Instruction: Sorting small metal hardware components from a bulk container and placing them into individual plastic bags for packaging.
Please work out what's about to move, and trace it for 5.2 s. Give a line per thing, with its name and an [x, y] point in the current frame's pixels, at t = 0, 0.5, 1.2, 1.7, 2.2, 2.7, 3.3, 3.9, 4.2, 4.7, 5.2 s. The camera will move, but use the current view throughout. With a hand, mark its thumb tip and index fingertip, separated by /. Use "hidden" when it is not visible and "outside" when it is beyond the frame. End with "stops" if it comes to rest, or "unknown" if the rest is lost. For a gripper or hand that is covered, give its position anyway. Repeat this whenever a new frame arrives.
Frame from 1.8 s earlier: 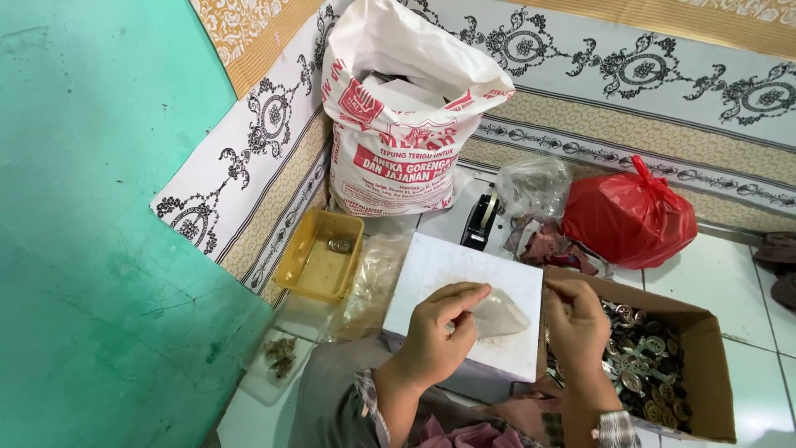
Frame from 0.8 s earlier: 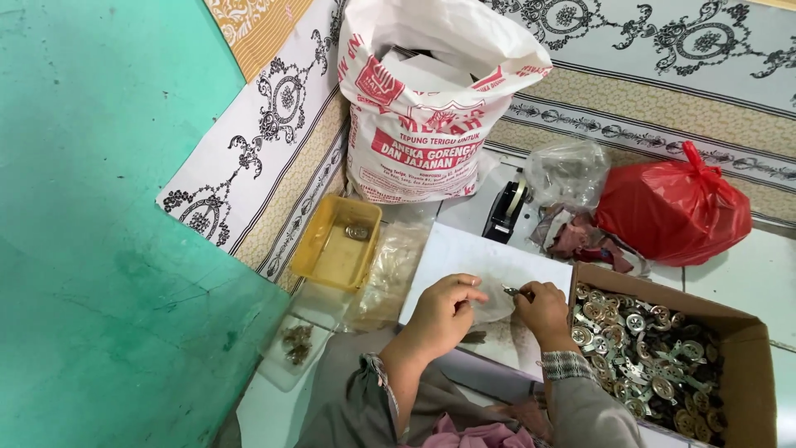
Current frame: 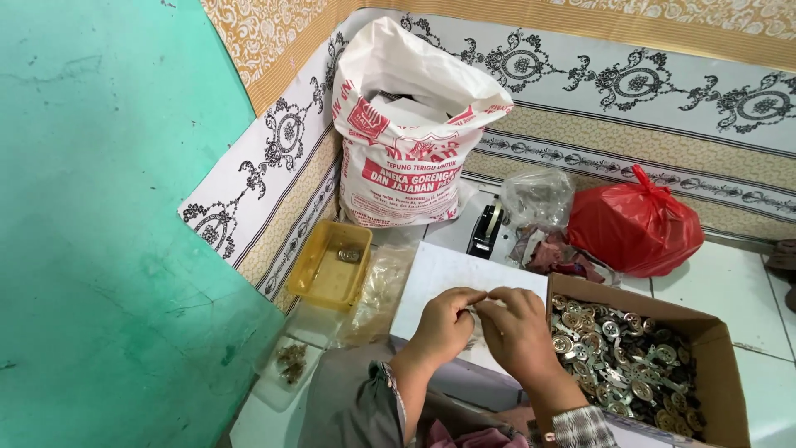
small clear plastic bag: [476, 326] [499, 327] [489, 328] [485, 336] [499, 331] [493, 324] [497, 323] [490, 328] [493, 340] [500, 352] [520, 375]
thin silver metal piece: hidden hidden hidden hidden hidden [495, 306] [529, 306] hidden hidden hidden hidden
left hand: [465, 316]/[484, 296] [470, 326]/[492, 306] [460, 332]/[480, 312] [469, 332]/[490, 312] [475, 326]/[496, 307] [467, 325]/[486, 302] [474, 320]/[489, 299] [467, 328]/[487, 306] [472, 332]/[493, 312] [481, 354]/[495, 321] [501, 362]/[499, 357]
right hand: [483, 316]/[478, 305] [520, 315]/[520, 310] [516, 325]/[517, 324] [495, 327]/[493, 319] [521, 313]/[521, 309] [505, 316]/[507, 314] [550, 314]/[543, 299] [494, 354]/[492, 332] [515, 349]/[511, 338] [523, 362]/[530, 361] [554, 391]/[555, 382]

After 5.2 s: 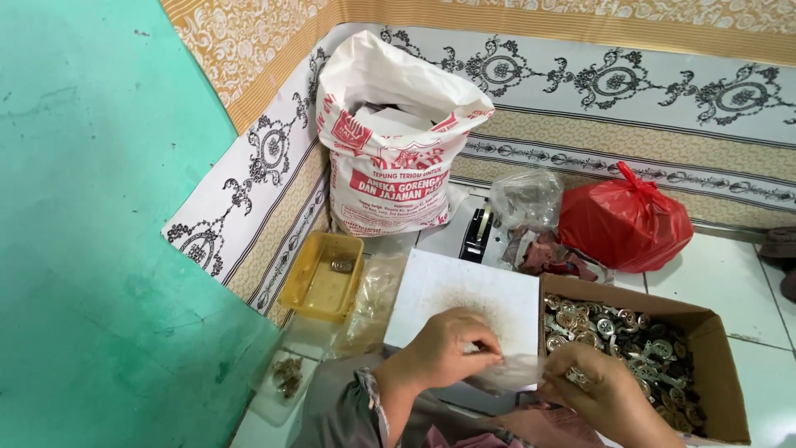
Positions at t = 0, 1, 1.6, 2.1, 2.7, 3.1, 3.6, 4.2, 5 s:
small clear plastic bag: [516, 372] [501, 311] [499, 321] [499, 321] [497, 331] stops
left hand: [495, 359]/[492, 355] [481, 351]/[482, 355] [493, 324]/[502, 302] [493, 330]/[500, 302] [489, 348]/[501, 317] [487, 373]/[496, 326] [477, 394]/[491, 346] [466, 385]/[477, 376] [472, 369]/[475, 366]
right hand: [552, 386]/[553, 377] [526, 366]/[524, 361] [501, 338]/[507, 310] [497, 334]/[506, 306] [491, 351]/[505, 315] [489, 366]/[500, 328] [505, 404]/[501, 356] [504, 393]/[504, 388] [505, 377]/[506, 370]

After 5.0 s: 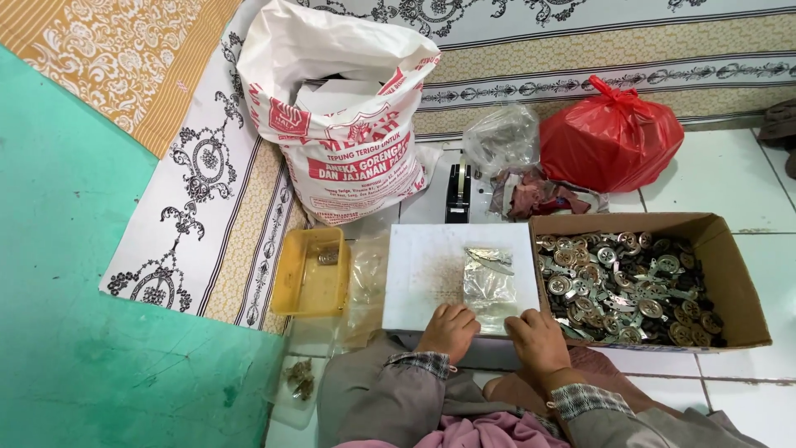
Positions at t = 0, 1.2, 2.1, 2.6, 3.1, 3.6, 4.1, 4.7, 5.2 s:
small clear plastic bag: [489, 286] [488, 298] [487, 304] [489, 308] [487, 310] [490, 315] [487, 314] [483, 311] [492, 315]
left hand: [474, 329]/[476, 326] [463, 314]/[462, 311] [474, 330]/[473, 330] [478, 337]/[479, 326] [476, 330]/[476, 328] [479, 332]/[487, 313] [487, 358]/[488, 314] [482, 352]/[489, 314] [492, 364]/[491, 315]
right hand: [510, 329]/[509, 321] [510, 322]/[511, 316] [506, 337]/[504, 332] [505, 328]/[508, 317] [507, 337]/[501, 330] [507, 321]/[511, 306] [485, 354]/[495, 310] [490, 351]/[496, 307] [480, 223]/[480, 217]

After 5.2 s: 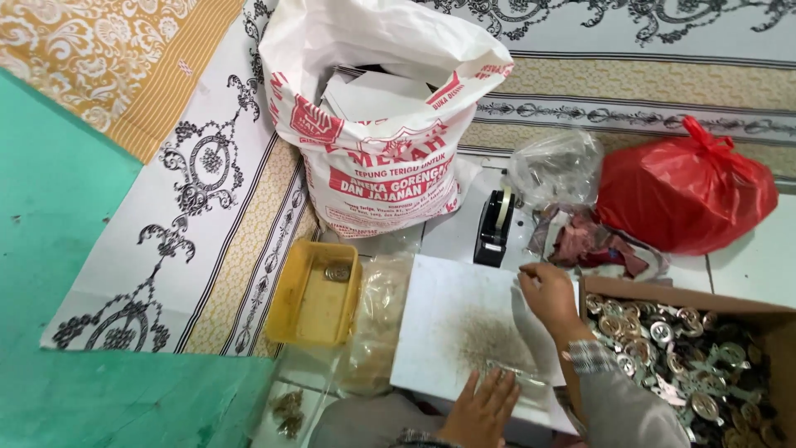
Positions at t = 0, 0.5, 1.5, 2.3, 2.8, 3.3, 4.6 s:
small clear plastic bag: [516, 383] [500, 383] [504, 377] [510, 374] [503, 371] [518, 364] [521, 364]
strip of clear tape: hidden hidden hidden hidden [495, 243] [539, 340] [537, 362]
left hand: [506, 438]/[517, 388] [512, 398]/[513, 386] [521, 392]/[521, 378] [522, 396]/[523, 380] [514, 394]/[518, 380] [504, 398]/[519, 366] [513, 392]/[528, 372]
right hand: [523, 277]/[523, 269] [493, 248]/[499, 254] [497, 248]/[510, 240] [495, 263]/[504, 257] [493, 262]/[503, 254] [547, 336]/[556, 339] [546, 367]/[555, 365]

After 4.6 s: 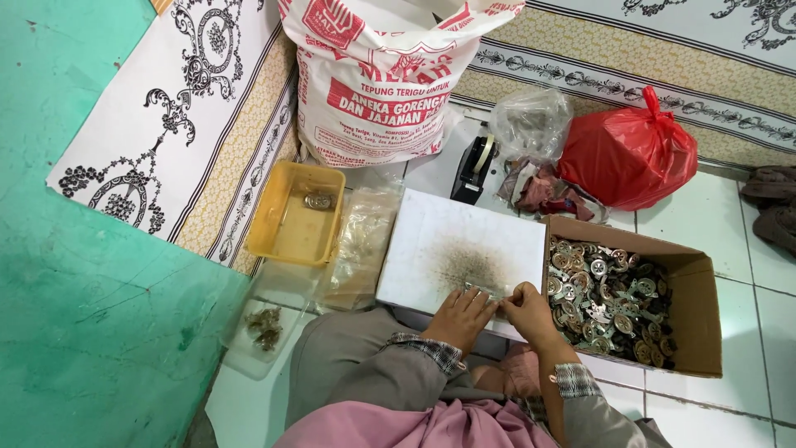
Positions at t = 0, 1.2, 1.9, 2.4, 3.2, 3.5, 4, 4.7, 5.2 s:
small clear plastic bag: [485, 299] [487, 301] [488, 312] [484, 313] [457, 307] [397, 280] [336, 204] [325, 212] [319, 201]
left hand: [477, 320]/[494, 302] [482, 321]/[490, 298] [473, 318]/[476, 304] [469, 316]/[462, 293] [436, 307]/[430, 277] [376, 290]/[368, 273] [340, 234]/[334, 225] [308, 217]/[321, 224] [295, 196]/[314, 209]
right hand: [504, 304]/[512, 303] [517, 325]/[502, 297] [528, 321]/[527, 306] [500, 320]/[510, 317] [486, 312]/[488, 312] [420, 287]/[427, 270] [338, 217]/[342, 214] [331, 211]/[330, 206] [321, 220]/[321, 216]

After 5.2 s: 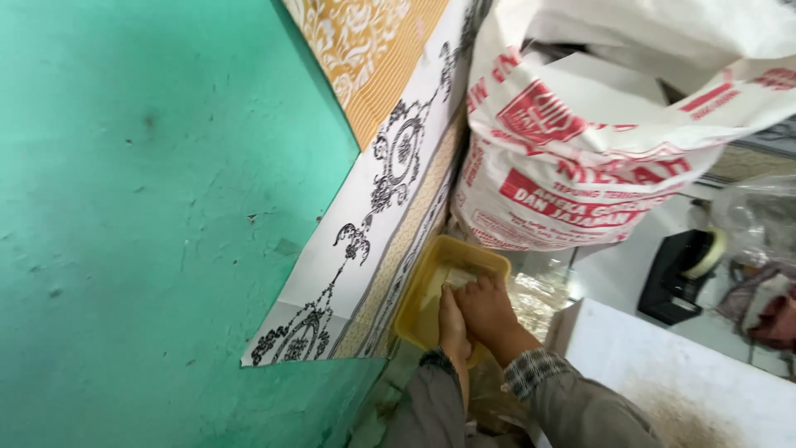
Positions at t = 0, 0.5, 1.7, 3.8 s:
reddish cloth rag: [771, 317] [771, 317] [789, 320] [644, 425]
left hand: [440, 277]/[452, 283] [528, 442]/[528, 414] outside/[771, 420] unknown
right hand: [462, 303]/[461, 295] outside/[501, 421] [773, 332]/[781, 319] [653, 414]/[633, 402]

